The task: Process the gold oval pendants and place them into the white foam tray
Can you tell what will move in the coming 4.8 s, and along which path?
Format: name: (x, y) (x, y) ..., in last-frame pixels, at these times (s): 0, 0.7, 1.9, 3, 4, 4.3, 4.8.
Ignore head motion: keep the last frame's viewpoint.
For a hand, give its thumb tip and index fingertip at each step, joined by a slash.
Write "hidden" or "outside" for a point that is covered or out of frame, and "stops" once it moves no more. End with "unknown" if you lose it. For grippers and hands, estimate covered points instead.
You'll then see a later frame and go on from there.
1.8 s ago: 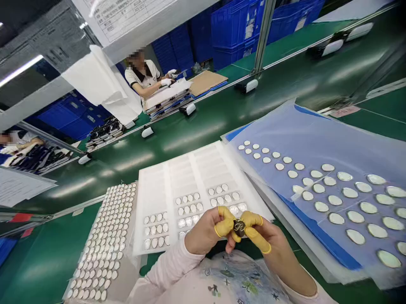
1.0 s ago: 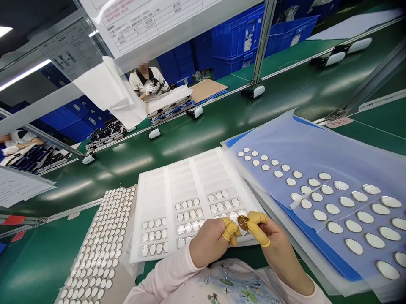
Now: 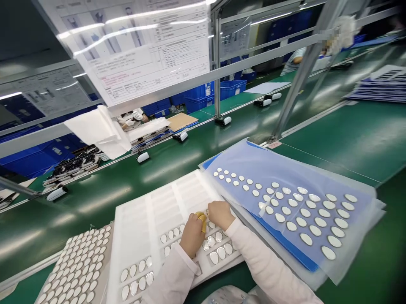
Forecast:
gold oval pendant: (262, 205) (262, 205) (255, 203) (228, 247) (225, 255) (220, 250) (221, 253)
gold oval pendant: (270, 210) (270, 210) (268, 209) (230, 250) (229, 256) (226, 255) (224, 253)
left hand: (202, 223)/(209, 222) (235, 217)/(243, 219) (249, 207)/(255, 209) (235, 263)/(229, 256) (226, 264)/(225, 255) (218, 248)/(219, 244) (223, 262)/(221, 243)
right hand: (207, 214)/(207, 207) (281, 218)/(276, 218) (280, 217)/(270, 217) (236, 259)/(237, 265) (226, 259)/(223, 258) (226, 259)/(219, 244) (227, 248)/(220, 232)

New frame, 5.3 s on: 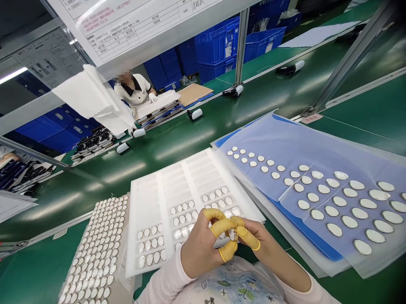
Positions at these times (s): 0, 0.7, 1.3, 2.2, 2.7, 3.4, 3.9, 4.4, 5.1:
gold oval pendant: (232, 234) (230, 228) (223, 234) (219, 235) (227, 245) (223, 256) (220, 238) (219, 239) (201, 189)
gold oval pendant: (235, 234) (234, 229) (241, 238) (236, 235) (238, 233) (243, 234) (238, 249) (245, 248) (207, 186)
left hand: (228, 238)/(238, 225) (230, 234)/(226, 221) (218, 239)/(223, 224) (210, 238)/(218, 226) (228, 256)/(239, 235) (221, 266)/(228, 240) (213, 241)/(218, 228) (212, 242)/(220, 232) (198, 192)/(201, 190)
right hand: (231, 227)/(234, 241) (235, 233)/(227, 226) (244, 251)/(234, 234) (243, 247)/(230, 228) (244, 243)/(232, 222) (248, 240)/(235, 221) (235, 259)/(227, 244) (241, 260)/(231, 255) (212, 191)/(208, 185)

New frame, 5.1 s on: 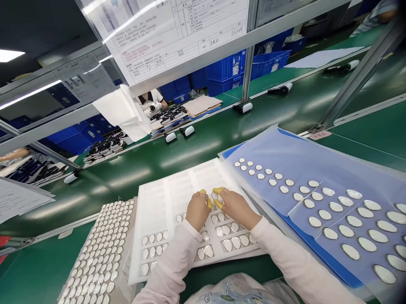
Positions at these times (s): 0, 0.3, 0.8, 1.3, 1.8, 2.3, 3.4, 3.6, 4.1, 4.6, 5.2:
gold oval pendant: (384, 274) (384, 274) (384, 274) (384, 274) (383, 277) (381, 276) (403, 267) outside outside outside outside
translucent plastic sheet: (320, 191) (320, 191) (320, 191) (320, 191) (320, 191) (320, 191) (320, 192) (320, 192) (318, 192) (315, 191) (310, 186)
left hand: (205, 202)/(208, 200) (205, 203)/(209, 201) (206, 200)/(209, 205) (234, 209)/(239, 209) (354, 266)/(345, 262) (349, 258)/(346, 260) (234, 157)/(230, 153) (233, 159)/(230, 156) unknown
right hand: (219, 201)/(215, 195) (215, 200)/(214, 193) (213, 205)/(213, 199) (306, 242)/(299, 232) outside/(388, 285) outside/(384, 288) outside/(405, 292) outside outside outside outside

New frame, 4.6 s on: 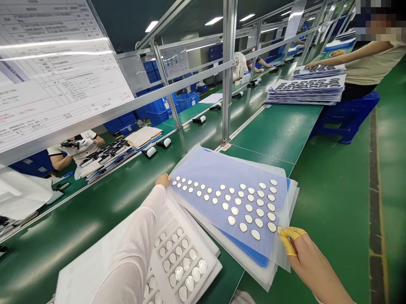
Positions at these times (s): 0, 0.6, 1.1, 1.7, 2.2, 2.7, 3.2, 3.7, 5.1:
gold oval pendant: (256, 234) (256, 234) (243, 250) (217, 283) outside (156, 300) (159, 281) hidden (160, 277)
gold oval pendant: (280, 231) (273, 228) (281, 241) (236, 255) outside (165, 293) (165, 274) hidden (166, 274)
left hand: (172, 179)/(169, 176) (228, 220)/(229, 221) (255, 244)/(256, 239) (217, 299)/outside outside outside (162, 290)/(152, 268) (155, 291)/(157, 281) (162, 286)/(161, 268)
right hand: (284, 239)/(283, 240) (277, 236)/(275, 234) (286, 253)/(281, 247) (244, 267)/(240, 260) outside (172, 297)/outside (175, 270)/(170, 269) (161, 278)/(169, 287) (163, 283)/(167, 275)

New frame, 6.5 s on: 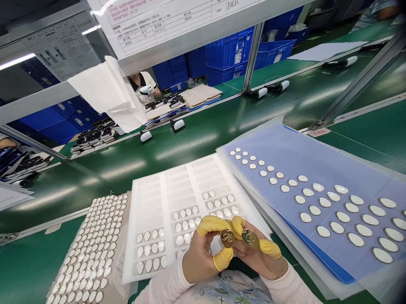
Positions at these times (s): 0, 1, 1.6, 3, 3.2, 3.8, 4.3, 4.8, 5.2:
gold oval pendant: (227, 238) (206, 223) (193, 221) (193, 234) (201, 237) (209, 246) (211, 243) (205, 244) (207, 245)
gold oval pendant: (250, 238) (247, 227) (207, 217) hidden hidden hidden hidden hidden hidden
white wiping cloth: hidden hidden hidden (228, 253) (215, 247) (221, 253) (225, 247) (217, 251) (217, 266)
left hand: (230, 249)/(224, 230) (207, 231)/(204, 218) (193, 229)/(190, 217) (193, 247)/(189, 227) (207, 247)/(203, 231) (203, 239)/(205, 233) (205, 239)/(207, 242) (205, 244)/(202, 242) (201, 241)/(201, 236)
right hand: (264, 243)/(239, 235) (248, 229)/(237, 225) (211, 223)/(207, 216) (220, 219)/(223, 218) (206, 241)/(207, 239) (207, 234)/(208, 237) (219, 228)/(215, 227) (215, 250)/(206, 250) (218, 259)/(207, 256)

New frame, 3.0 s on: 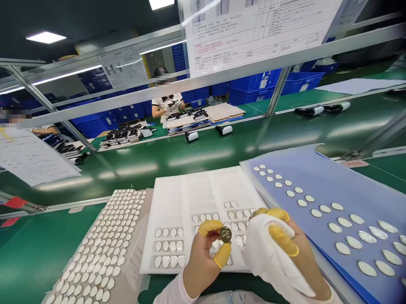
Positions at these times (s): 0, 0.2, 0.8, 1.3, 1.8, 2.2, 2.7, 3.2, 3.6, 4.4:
gold oval pendant: (225, 234) (235, 237) (245, 247) (246, 244) (241, 243) (243, 245) (243, 247) (244, 253) (242, 250) (243, 250)
white wiping cloth: (270, 253) (254, 247) (258, 256) (261, 251) (253, 253) (252, 268) (252, 268) (254, 276) (253, 264) (264, 259)
left hand: (226, 245)/(220, 227) (242, 248)/(237, 233) (241, 237)/(237, 235) (243, 238)/(239, 245) (243, 242)/(235, 243) (239, 238)/(234, 237) (236, 240)/(237, 243) (241, 242)/(237, 245) (243, 241)/(236, 243) (241, 239)/(234, 242)
right hand: (262, 219)/(261, 221) (245, 239)/(243, 239) (244, 234)/(241, 240) (253, 232)/(248, 231) (250, 252)/(242, 249) (251, 263)/(242, 255) (253, 264)/(242, 255) (255, 272)/(240, 261) (249, 262)/(244, 255) (257, 259)/(251, 258)

